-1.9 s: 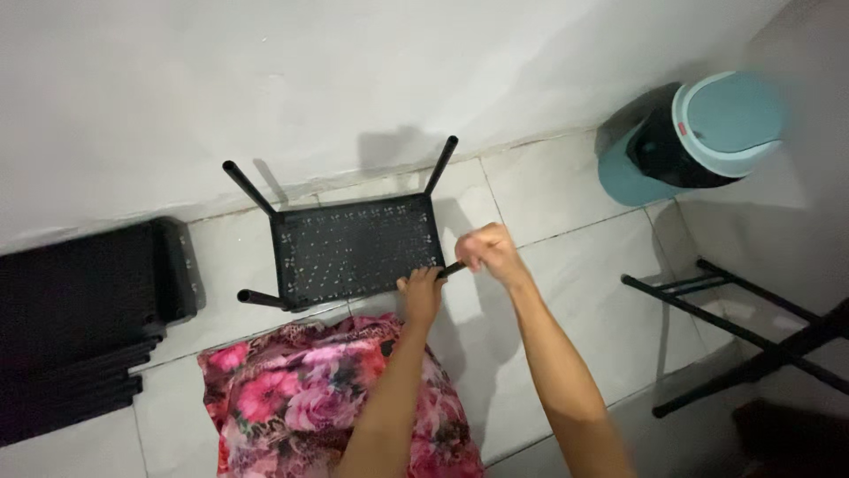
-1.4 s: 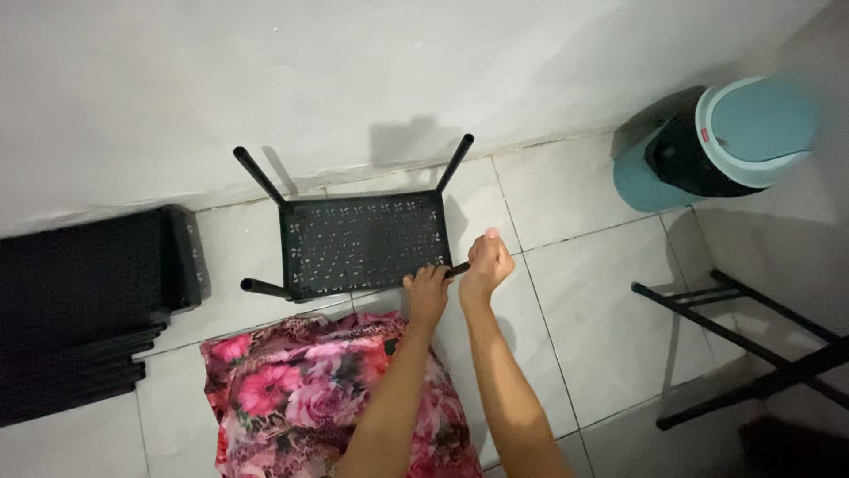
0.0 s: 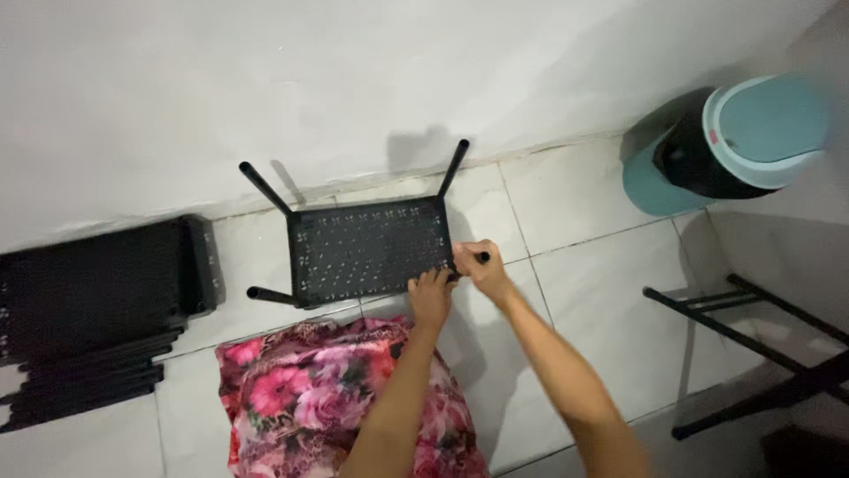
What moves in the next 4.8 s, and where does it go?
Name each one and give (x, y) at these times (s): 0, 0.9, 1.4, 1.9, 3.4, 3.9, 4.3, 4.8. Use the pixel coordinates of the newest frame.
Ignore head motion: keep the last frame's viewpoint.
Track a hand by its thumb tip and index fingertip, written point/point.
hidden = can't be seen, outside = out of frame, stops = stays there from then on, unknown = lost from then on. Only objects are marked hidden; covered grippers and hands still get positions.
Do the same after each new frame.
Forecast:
black perforated plastic tray: (88, 287) (88, 287) (88, 287) (88, 287) (73, 285) outside (252, 270) (360, 224)
left hand: (455, 283)/(448, 272) (456, 286)/(451, 275) (449, 287)/(450, 274) (441, 287)/(444, 276) (99, 427)/(119, 411) outside (106, 345)/(120, 315) (242, 279)/(248, 269)
right hand: (457, 247)/(471, 269) (457, 244)/(466, 269) (474, 234)/(466, 262) (465, 235)/(465, 263) (202, 265)/(214, 254) (240, 235)/(242, 207) (474, 207)/(471, 184) (511, 195)/(511, 171)

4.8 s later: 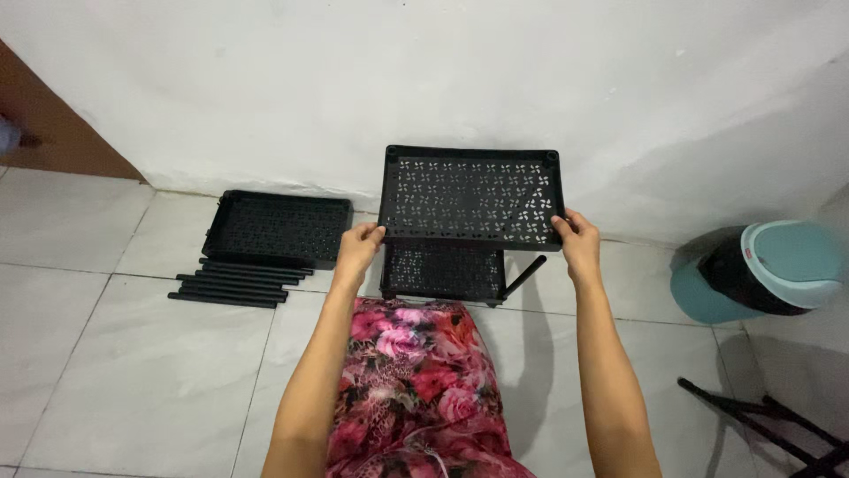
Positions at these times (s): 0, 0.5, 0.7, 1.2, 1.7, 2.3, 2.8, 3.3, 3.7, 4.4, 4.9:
black perforated plastic tray: (471, 198) (473, 203) (473, 205) (468, 207) (464, 207) (461, 206) (465, 210) (452, 214) (450, 213) (464, 204) (458, 209)
left hand: (383, 228)/(383, 228) (386, 232)/(382, 230) (386, 232)/(382, 230) (382, 235)/(380, 230) (378, 235)/(376, 231) (376, 234)/(374, 233) (420, 240)/(411, 221) (526, 261)/(546, 249) (527, 264)/(544, 225) (386, 212)/(371, 209) (368, 220)/(368, 225)
right hand: (555, 219)/(557, 208) (552, 225)/(555, 215) (551, 229)/(553, 218) (546, 229)/(548, 221) (543, 230)/(546, 229) (541, 227)/(542, 229) (561, 240)/(538, 237) (520, 270)/(529, 265) (539, 257)/(527, 253) (517, 235)/(533, 224) (400, 226)/(397, 222)

